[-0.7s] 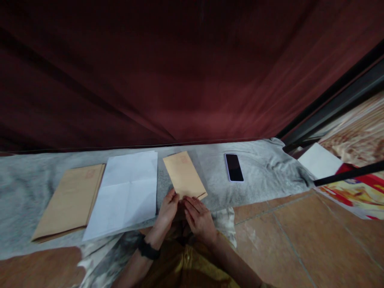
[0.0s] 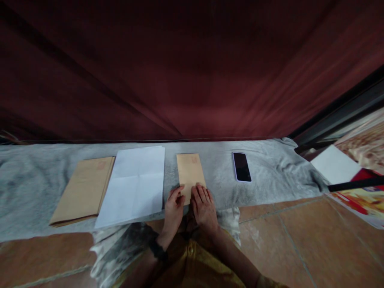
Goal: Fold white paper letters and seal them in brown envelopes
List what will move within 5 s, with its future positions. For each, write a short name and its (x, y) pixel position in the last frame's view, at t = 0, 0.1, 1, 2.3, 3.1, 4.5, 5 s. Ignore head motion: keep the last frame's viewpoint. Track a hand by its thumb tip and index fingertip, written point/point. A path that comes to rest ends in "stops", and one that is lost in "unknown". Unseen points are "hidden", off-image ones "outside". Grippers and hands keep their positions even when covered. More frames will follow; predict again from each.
brown envelope: (191, 178) (192, 174) (193, 174) (195, 173) (194, 174) (211, 166) (224, 168)
left hand: (182, 195)/(184, 187) (181, 193)/(184, 186) (194, 217)/(193, 199) (183, 214)/(188, 198) (201, 209)/(200, 192) (214, 194)/(207, 180) (200, 197)/(199, 192)
right hand: (194, 200)/(193, 188) (194, 198)/(193, 186) (194, 214)/(192, 199) (191, 215)/(193, 197) (202, 212)/(202, 196) (216, 193)/(212, 184) (222, 183)/(222, 186)

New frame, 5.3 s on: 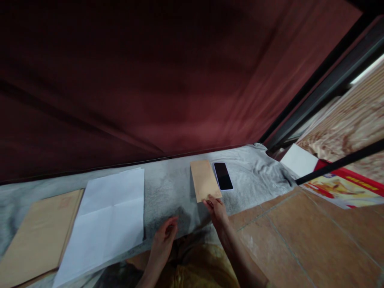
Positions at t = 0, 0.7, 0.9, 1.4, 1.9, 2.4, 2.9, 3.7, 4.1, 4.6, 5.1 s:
white paper sheet: (107, 218) (107, 218) (107, 218) (107, 218) (109, 216) (111, 221) (145, 200) (162, 198) (168, 203) stops
left hand: (178, 223)/(178, 221) (151, 240)/(155, 235) (110, 244)/(109, 233) (93, 257)/(87, 246) (93, 258)/(87, 247) (67, 246)/(70, 240) (114, 192)/(117, 185) (134, 234)/(148, 216) (142, 230)/(150, 216) (144, 228)/(149, 213) (159, 245)/(169, 226)
right hand: (208, 195)/(210, 199) (213, 205)/(213, 204) (206, 215)/(206, 213) (138, 208)/(137, 208) unknown

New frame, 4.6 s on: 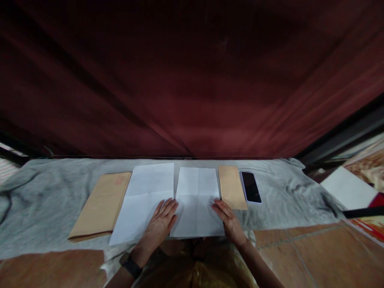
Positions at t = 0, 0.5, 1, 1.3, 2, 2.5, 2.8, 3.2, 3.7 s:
white paper sheet: (197, 199) (200, 200) (201, 200) (201, 201) (200, 200) (199, 192) (199, 189) (199, 187) (199, 185)
left hand: (175, 216)/(180, 205) (187, 236)/(197, 221) (184, 234)/(202, 222) (190, 233)/(202, 225) (179, 219)/(186, 218) (182, 198)/(183, 203) (182, 193)/(180, 197) (182, 188)/(178, 190) (182, 185)/(178, 187)
right hand: (222, 219)/(212, 208) (225, 232)/(215, 217) (220, 237)/(211, 220) (220, 231)/(212, 222) (218, 222)/(213, 214) (217, 196)/(215, 198) (217, 191)/(217, 193) (216, 189)/(218, 191) (216, 184)/(217, 188)

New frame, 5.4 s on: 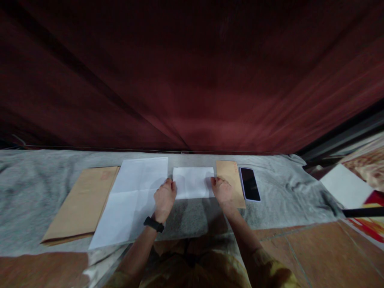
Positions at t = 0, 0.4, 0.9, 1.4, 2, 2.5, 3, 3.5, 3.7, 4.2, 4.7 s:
left hand: (173, 184)/(171, 185) (174, 184)/(172, 185) (174, 184)/(172, 185) (173, 186)/(173, 185) (182, 187)/(184, 177) (191, 190)/(190, 178) (188, 191)/(182, 179) (181, 196)/(183, 181) (171, 198)/(176, 183) (163, 201)/(171, 186) (179, 198)/(186, 183)
right hand: (213, 179)/(214, 184) (214, 179)/(217, 184) (214, 178)/(217, 181) (199, 185)/(200, 175) (194, 188)/(194, 177) (197, 189)/(197, 177) (201, 189)/(206, 178) (189, 185)/(188, 175) stops

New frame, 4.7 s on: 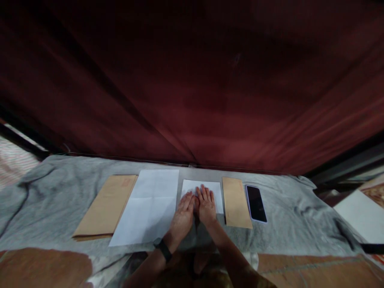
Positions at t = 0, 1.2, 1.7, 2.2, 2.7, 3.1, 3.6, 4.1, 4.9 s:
left hand: (188, 210)/(195, 196) (197, 199)/(194, 188) (186, 212)/(182, 199) (196, 216)/(195, 200) (202, 220)/(202, 204) stops
right hand: (198, 199)/(197, 188) (205, 199)/(207, 189) (206, 199)/(208, 189) (208, 200)/(209, 189) (207, 204)/(208, 192) (210, 203)/(213, 192) (231, 199)/(237, 189) (250, 205)/(260, 198) (225, 195)/(228, 185)

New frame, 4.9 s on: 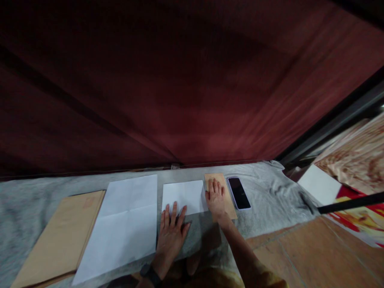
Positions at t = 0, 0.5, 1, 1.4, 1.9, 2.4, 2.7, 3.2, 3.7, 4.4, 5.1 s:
white paper sheet: (184, 198) (183, 199) (184, 199) (184, 198) (184, 199) (187, 198) (187, 208) (186, 214) (186, 213) (185, 206) (184, 203)
left hand: (186, 224)/(185, 208) (186, 224)/(185, 208) (186, 204)/(187, 191) (180, 204)/(175, 191) (184, 208)/(176, 195) (175, 213)/(173, 199) (168, 238)/(172, 215) (166, 245)/(182, 228) (170, 239)/(179, 231) (168, 218)/(172, 218) (168, 209)/(167, 209)
right hand: (208, 192)/(210, 181) (190, 200)/(189, 188) (191, 201)/(190, 189) (191, 201)/(190, 189) (191, 186)/(189, 179) (199, 186)/(197, 188) (202, 204)/(204, 207) (202, 219)/(201, 213) (206, 231)/(197, 227) (202, 213)/(200, 216) (198, 199)/(198, 198)

